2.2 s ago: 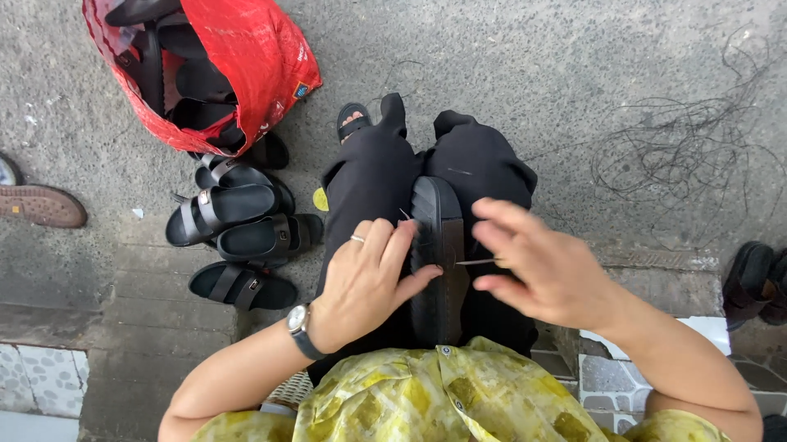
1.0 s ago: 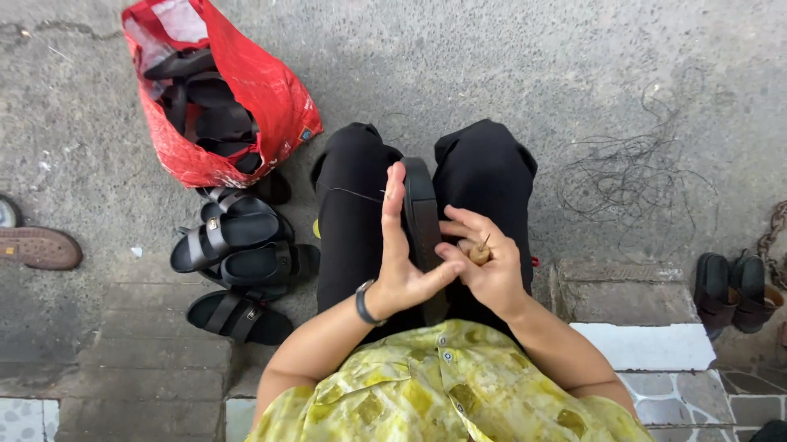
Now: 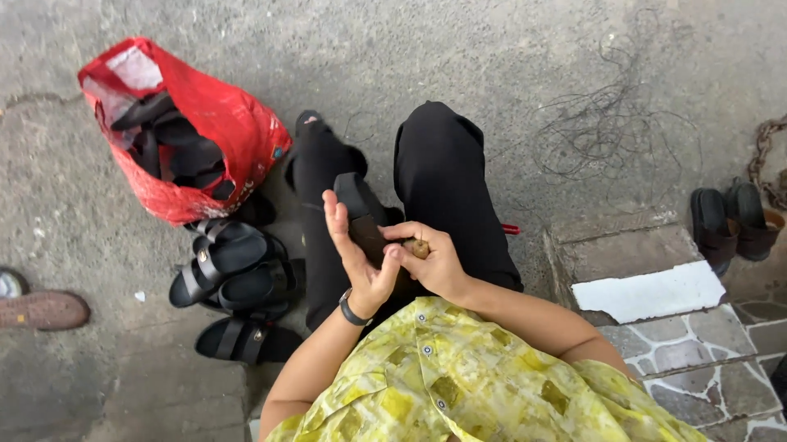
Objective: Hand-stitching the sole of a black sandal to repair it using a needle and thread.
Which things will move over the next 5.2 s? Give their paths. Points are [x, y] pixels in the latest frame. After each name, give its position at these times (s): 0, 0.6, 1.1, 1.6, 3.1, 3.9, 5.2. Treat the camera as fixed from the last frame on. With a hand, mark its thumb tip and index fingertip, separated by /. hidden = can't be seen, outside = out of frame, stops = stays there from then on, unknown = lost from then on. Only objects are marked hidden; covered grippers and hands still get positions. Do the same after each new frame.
black sandal with brown strap: [369, 227] [370, 220] [382, 218] [396, 210] [389, 197] [386, 191] [381, 185]
wooden-handled stitching awl: [418, 248] [411, 244] [422, 245] [436, 232] [427, 173] stops
left hand: [394, 238]/[332, 202] [381, 230]/[339, 193] [386, 222]/[350, 188] [431, 226]/[379, 174] [403, 218]/[376, 140] [400, 213]/[374, 139] [393, 199]/[373, 134]
right hand: [391, 251]/[383, 233] [388, 243]/[388, 223] [399, 244]/[399, 223] [413, 233]/[409, 216] [425, 183]/[397, 168] [427, 184]/[399, 171] [444, 182]/[396, 170]

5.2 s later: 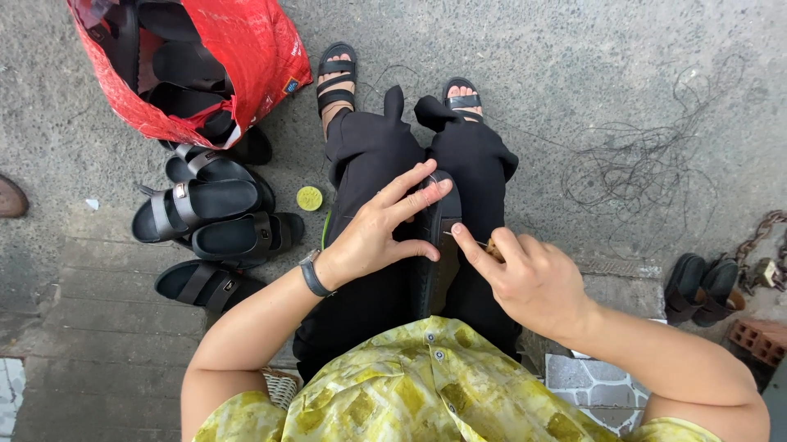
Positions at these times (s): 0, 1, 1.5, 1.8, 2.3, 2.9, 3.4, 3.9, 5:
black sandal with brown strap: [437, 243] [433, 221] [446, 207] [446, 208] [451, 208] [447, 214] [442, 217] [438, 219] [438, 225]
wooden-handled stitching awl: [489, 247] [463, 224] [487, 237] [580, 243] [503, 269] [499, 222] [497, 226] [473, 224] [472, 223]
black stitching thread: hidden [329, 217] [375, 201] [372, 200] [466, 219] [372, 152] [360, 161] hidden [337, 204]
left hand: [442, 260]/[448, 183] [428, 240]/[418, 212] [458, 230]/[451, 246] [450, 240]/[446, 250] [422, 171]/[452, 191] [442, 227]/[440, 171] [443, 232]/[435, 188] [443, 233]/[430, 187] [423, 223]/[423, 210]
right hand: [504, 257]/[457, 227] [462, 238]/[452, 218] [505, 245]/[475, 226] [576, 244]/[556, 227] [486, 250]/[471, 247] [494, 225]/[467, 211] [495, 233]/[466, 211] [467, 229]/[462, 216] [465, 233]/[460, 211]

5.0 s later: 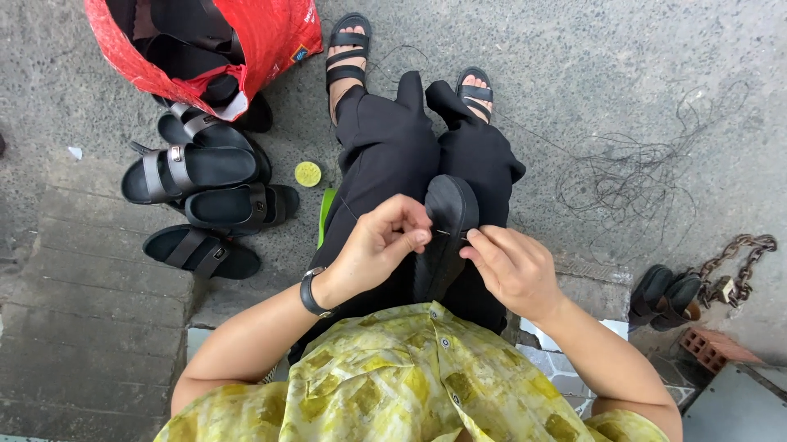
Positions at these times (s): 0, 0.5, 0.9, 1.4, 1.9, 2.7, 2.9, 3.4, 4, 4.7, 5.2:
wooden-handled stitching awl: [477, 241] [476, 245] [530, 245] [510, 273] [502, 284] [505, 286] [508, 265] [513, 238] [490, 230] [489, 231] [493, 253]
black stitching thread: [352, 211] [351, 219] [366, 216] [378, 221] [373, 218] [476, 251] [463, 207] [420, 195] [370, 181] [360, 223] [386, 213]
left hand: [431, 236]/[432, 223] [432, 252]/[433, 228] [461, 250]/[455, 228] [457, 259]/[448, 271] [450, 250]/[435, 256] [470, 201]/[479, 243] [461, 125]/[461, 178] [398, 188]/[428, 157] [451, 242]/[451, 206] [444, 245]/[437, 223] [467, 245]/[465, 253]
right hand: [469, 248]/[468, 229] [470, 249]/[465, 234] [541, 249]/[505, 236] [527, 267]/[514, 263] [491, 266]/[478, 258] [484, 268]/[477, 264] [483, 257]/[472, 251] [507, 239]/[480, 223] [484, 240]/[471, 225] [486, 242]/[468, 222] [511, 260]/[481, 241]

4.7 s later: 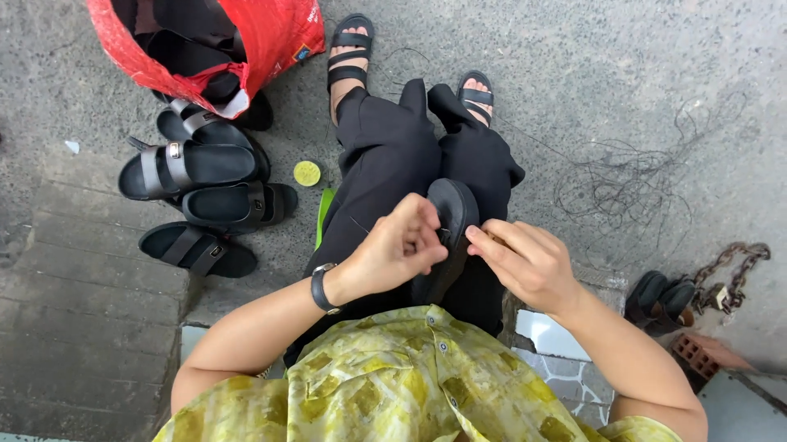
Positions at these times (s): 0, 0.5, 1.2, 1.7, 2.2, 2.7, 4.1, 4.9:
black sandal with brown strap: [448, 239] [456, 234] [455, 236] [469, 243] [469, 243] [460, 242] [447, 238] [448, 239]
wooden-handled stitching awl: [487, 236] [491, 258] [499, 268] [499, 280] [510, 251] [507, 257] [470, 243] [471, 272]
black stitching thread: [359, 225] [385, 216] [468, 250] [479, 255] [435, 205] [386, 178] [434, 242] [370, 222]
left hand: [442, 249]/[435, 227] [466, 249]/[463, 257] [459, 258]/[449, 251] [469, 226]/[489, 244] [400, 123]/[408, 111] [450, 249]/[457, 208] [430, 252]/[435, 251] [452, 266]/[457, 241]
right hand: [484, 246]/[467, 226] [509, 265]/[480, 245] [480, 263]/[476, 249] [484, 273]/[474, 269] [493, 253]/[483, 235] [501, 262]/[477, 236] [466, 252]/[468, 232] [473, 272]/[467, 257]

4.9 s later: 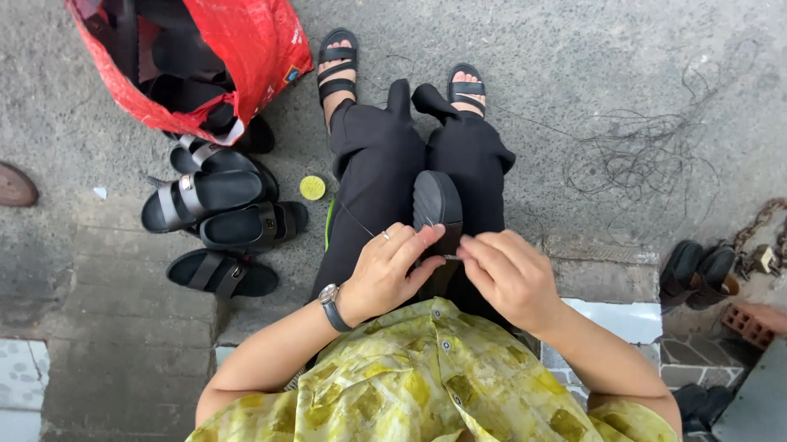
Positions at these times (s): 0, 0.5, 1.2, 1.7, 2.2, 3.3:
black sandal with brown strap: [437, 228] [439, 221] [424, 216] [435, 214] [424, 231] [424, 231]
wooden-handled stitching awl: [462, 258] [460, 257] [457, 256] [463, 248] [446, 265] [533, 245]
left hand: [443, 254]/[442, 229] [438, 242]/[428, 208] [432, 218]/[423, 215] [446, 219]/[427, 216] [324, 177]/[324, 185] [420, 234]/[418, 198]
right hand: [464, 257]/[457, 244] [472, 219]/[464, 208] [475, 254]/[466, 254] [475, 247]/[474, 243] [457, 271]/[459, 269] [515, 256]/[530, 251]

